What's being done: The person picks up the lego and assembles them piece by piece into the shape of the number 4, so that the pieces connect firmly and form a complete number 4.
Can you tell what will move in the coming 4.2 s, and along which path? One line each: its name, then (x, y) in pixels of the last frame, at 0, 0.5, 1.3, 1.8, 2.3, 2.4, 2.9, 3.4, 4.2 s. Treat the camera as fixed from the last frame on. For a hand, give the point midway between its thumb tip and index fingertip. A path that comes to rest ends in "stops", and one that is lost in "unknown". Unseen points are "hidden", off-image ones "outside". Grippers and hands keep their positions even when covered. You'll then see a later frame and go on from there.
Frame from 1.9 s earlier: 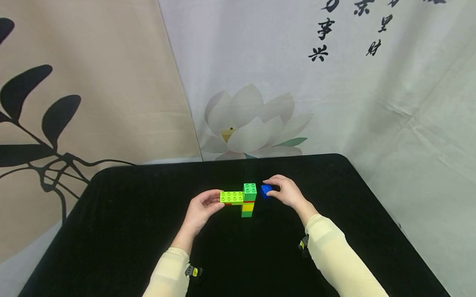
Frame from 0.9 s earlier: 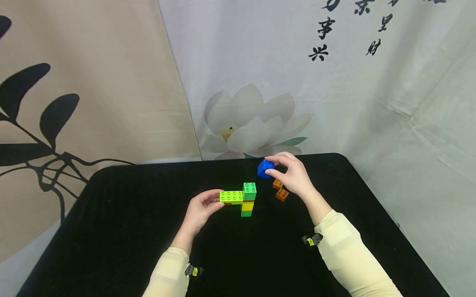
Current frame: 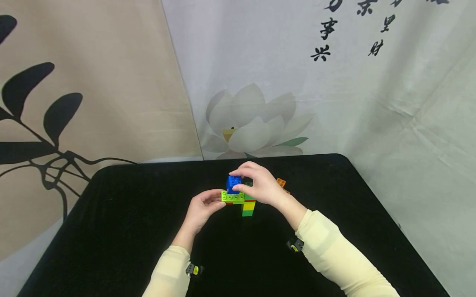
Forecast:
right hand: (228, 181) (223, 187) stops

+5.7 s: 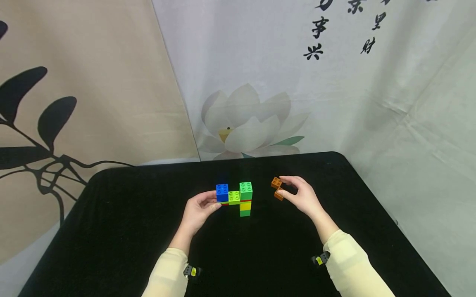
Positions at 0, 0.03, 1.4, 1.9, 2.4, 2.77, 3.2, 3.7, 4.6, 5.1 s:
orange lego brick: (279, 195) (279, 195) (281, 193) (273, 184) (255, 183) (249, 183) (247, 183) stops
right hand: (275, 184) (276, 185) (279, 193) (272, 184) (253, 182) (246, 182) (243, 183) stops

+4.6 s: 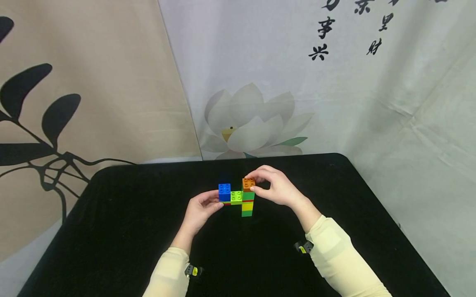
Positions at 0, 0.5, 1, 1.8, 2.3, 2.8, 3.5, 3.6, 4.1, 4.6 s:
orange lego brick: (279, 184) (279, 184) (279, 184) (279, 184) (279, 184) (279, 184) (279, 184) (279, 184) (280, 184) (274, 170)
right hand: (245, 184) (245, 184) (245, 184) (274, 185) (277, 181) (276, 181) (275, 181) (275, 181) (276, 182) (271, 170)

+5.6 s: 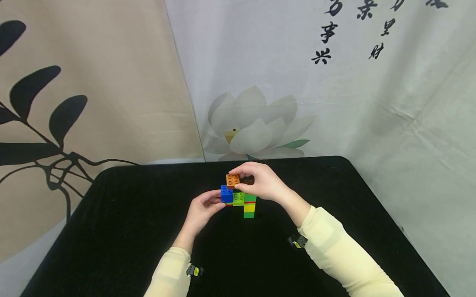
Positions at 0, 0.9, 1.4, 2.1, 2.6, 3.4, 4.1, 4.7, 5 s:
orange lego brick: (233, 181) (227, 187) (227, 187) (227, 188) (227, 187) (227, 188) (224, 188) (226, 186) (229, 183)
right hand: (229, 180) (222, 187) (223, 187) (223, 188) (226, 186) (251, 187) (249, 194) (251, 196) (253, 197)

